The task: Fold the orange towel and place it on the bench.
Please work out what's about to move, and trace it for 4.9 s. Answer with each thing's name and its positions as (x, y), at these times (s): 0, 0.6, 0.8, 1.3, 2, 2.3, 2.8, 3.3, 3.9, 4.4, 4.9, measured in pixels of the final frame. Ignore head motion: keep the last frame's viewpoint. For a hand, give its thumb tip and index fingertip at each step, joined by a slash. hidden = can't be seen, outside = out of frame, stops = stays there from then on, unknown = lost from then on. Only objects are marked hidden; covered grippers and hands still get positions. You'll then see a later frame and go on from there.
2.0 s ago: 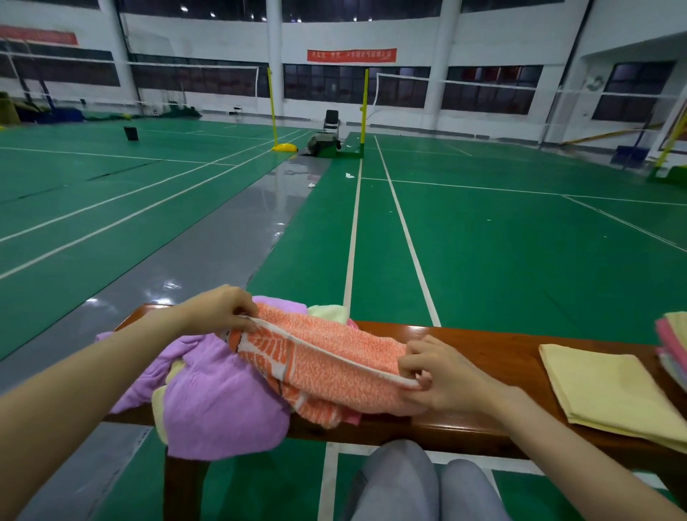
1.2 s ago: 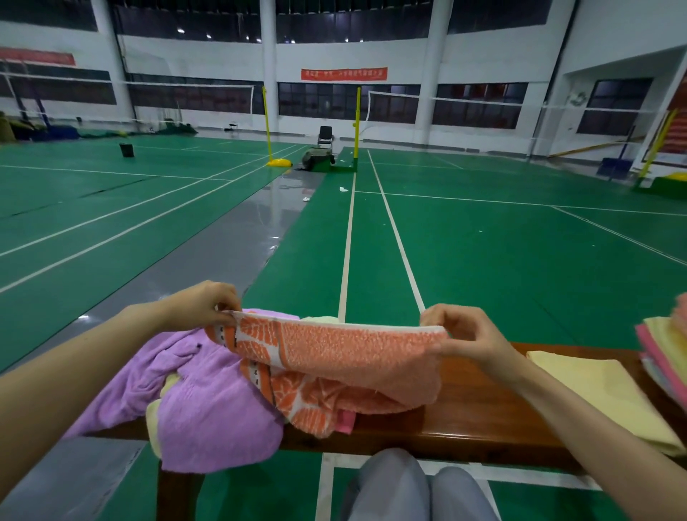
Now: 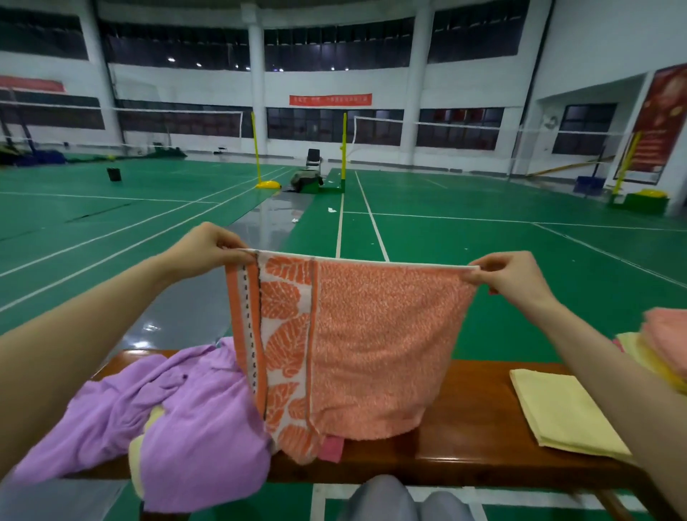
orange patterned towel: (349, 344) (433, 247) (439, 278) (436, 450) (445, 240) (434, 337) (433, 435) (414, 390) (416, 390) (375, 380) (357, 381)
left hand: (252, 257)/(250, 261) (340, 165)/(337, 165) (345, 239)/(347, 242) (315, 426)/(325, 431) (355, 173)/(356, 175) (338, 342)/(335, 343) (317, 460)/(323, 464) (335, 343)/(334, 347) (385, 386)/(377, 367) (319, 324)/(321, 321) (342, 345)/(343, 339)
right hand: (460, 276)/(466, 267) (553, 180)/(575, 173) (556, 246)/(583, 239) (593, 484)/(589, 471) (558, 210)/(567, 207) (545, 357)/(545, 353) (577, 514)/(567, 507) (490, 365)/(492, 360) (479, 401)/(504, 410) (390, 330)/(393, 334) (382, 344)/(389, 335)

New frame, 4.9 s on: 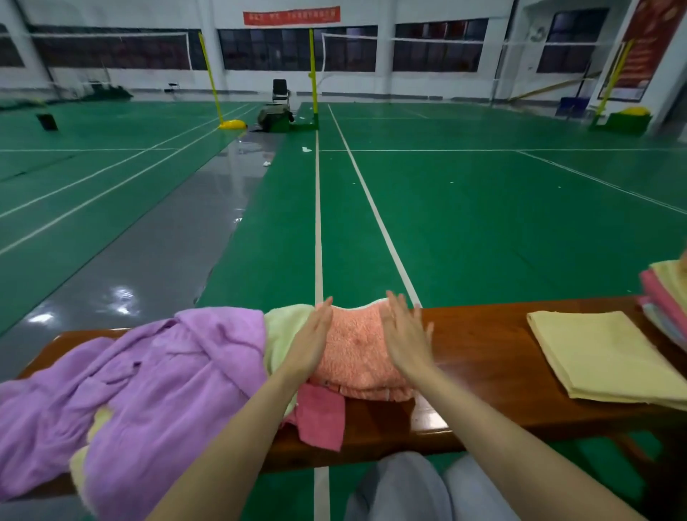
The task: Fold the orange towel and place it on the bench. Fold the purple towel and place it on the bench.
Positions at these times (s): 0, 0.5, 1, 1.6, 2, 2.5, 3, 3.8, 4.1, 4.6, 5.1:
orange patterned towel: (357, 350) (377, 355) (570, 295) (621, 335) (628, 337) (637, 362) stops
purple towel: (172, 403) (172, 403) (172, 403) (172, 403) (172, 403) (172, 403) (159, 421) (295, 400) (334, 396) (387, 326) (429, 343)
left hand: (334, 308)/(334, 298) (351, 351)/(343, 326) (466, 299)/(476, 317) (573, 326)/(552, 302) (584, 350)/(573, 330) (363, 319)/(351, 290) (249, 362)/(246, 331) (351, 350)/(324, 341) (314, 386)/(301, 369) (313, 265)/(323, 272) (329, 269)/(349, 258)
right hand: (384, 302)/(390, 288) (375, 340)/(392, 344) (557, 289)/(534, 281) (645, 344)/(649, 313) (606, 339)/(598, 326) (429, 309)/(420, 316) (333, 358)/(316, 354) (446, 342)/(437, 338) (458, 328)/(445, 325) (542, 260)/(543, 256) (505, 237)/(492, 250)

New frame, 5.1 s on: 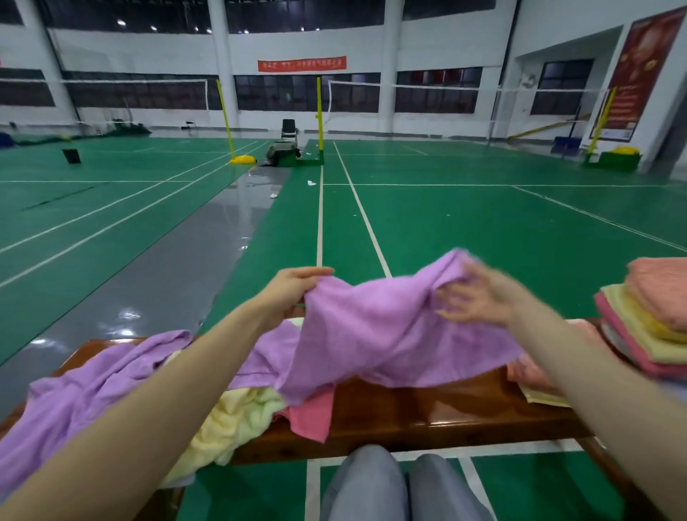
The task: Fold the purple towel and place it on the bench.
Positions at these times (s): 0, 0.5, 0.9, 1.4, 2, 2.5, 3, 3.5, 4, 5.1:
purple towel: (381, 331) (338, 351) (326, 367) (358, 314) (390, 319) (405, 319) (393, 284) (394, 238) (393, 252) (427, 288)
left hand: (317, 283)/(334, 275) (320, 286)/(324, 258) (270, 320)/(290, 315) (275, 259)/(268, 253) (272, 216)/(264, 179) (262, 208)/(271, 208) (299, 184)/(298, 175) (278, 159)/(284, 156) (285, 187)/(288, 182) (303, 233)/(309, 235)
right hand: (449, 258)/(446, 270) (420, 371)/(413, 379) (350, 363)/(354, 368) (436, 239)/(441, 242) (482, 206)/(476, 206) (499, 194)/(497, 190) (505, 188)/(497, 174) (539, 178)/(528, 168) (519, 202)/(526, 195) (566, 245)/(572, 239)

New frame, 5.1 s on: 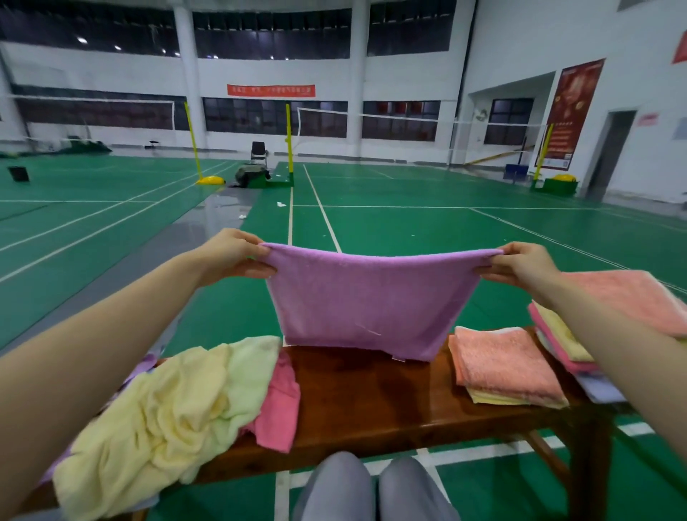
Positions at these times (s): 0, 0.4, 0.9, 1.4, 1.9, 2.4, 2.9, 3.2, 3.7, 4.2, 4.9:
purple towel: (374, 301) (374, 343) (366, 405) (364, 389) (360, 386) (363, 387) (344, 385) (329, 382) (305, 384) (321, 359) (501, 333)
left hand: (267, 255)/(273, 257) (263, 311)/(267, 318) (274, 372)/(276, 373) (288, 349)/(286, 342) (410, 406)/(412, 396) (434, 405)/(435, 398) (395, 375)/(400, 381) (324, 368)/(327, 351) (278, 367)/(263, 371) (289, 364)/(276, 376) (469, 336)/(474, 338)
right hand: (490, 263)/(493, 258) (488, 303)/(490, 300) (478, 382)/(477, 383) (434, 363)/(442, 357) (440, 365)/(437, 365) (441, 369)/(432, 374) (418, 354)/(419, 357) (336, 330)/(338, 334) (328, 350)/(336, 348) (332, 327)/(327, 334) (524, 320)/(519, 318)

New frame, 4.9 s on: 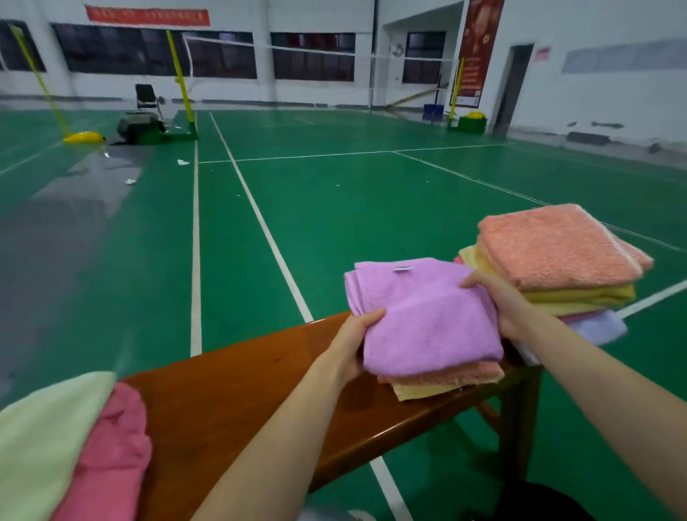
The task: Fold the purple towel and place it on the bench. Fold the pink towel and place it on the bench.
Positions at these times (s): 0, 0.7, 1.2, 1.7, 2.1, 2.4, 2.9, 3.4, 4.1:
purple towel: (426, 315) (422, 334) (407, 356) stops
pink towel: (107, 457) (107, 457) (107, 457) (137, 461) (166, 472) (185, 474) (187, 458) (183, 473) (219, 464)
left hand: (388, 319)/(395, 319) (410, 346)/(405, 323) (198, 402)/(201, 381) (133, 479)/(135, 443) (158, 431)/(180, 425) (173, 451)/(214, 412) (147, 444)/(141, 398) (170, 430)/(170, 436) (195, 463)/(179, 392)
right hand: (453, 288)/(448, 285) (432, 329)/(431, 306) (246, 430)/(256, 395) (183, 458)/(204, 425) (217, 436)/(218, 423) (230, 459)/(215, 464) (236, 447)/(222, 438) (171, 490)/(197, 440) (221, 433)/(248, 413)

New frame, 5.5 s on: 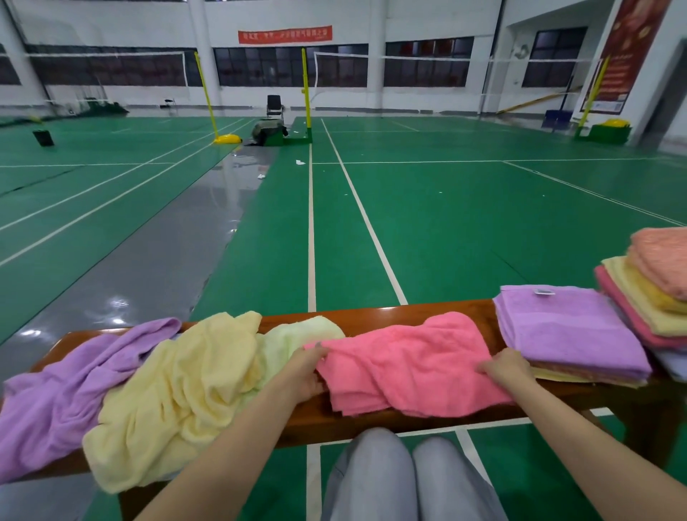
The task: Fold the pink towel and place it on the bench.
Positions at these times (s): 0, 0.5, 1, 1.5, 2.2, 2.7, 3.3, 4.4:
pink towel: (413, 367) (402, 355) (401, 355) (410, 355) (400, 339) (406, 275) (418, 201) (416, 247)
left hand: (335, 347)/(329, 350) (323, 350)/(302, 323) (303, 352)/(317, 344) (377, 351)/(371, 340) (317, 329)/(329, 326) (312, 186)/(318, 184) (322, 137)/(325, 132) (320, 227)/(324, 221)
right hand: (477, 364)/(486, 367) (491, 317)/(481, 304) (475, 273)/(482, 263) (464, 291)/(452, 268) (483, 235)/(487, 232) (505, 171)/(513, 168) (563, 112)/(576, 109) (549, 198)/(557, 202)

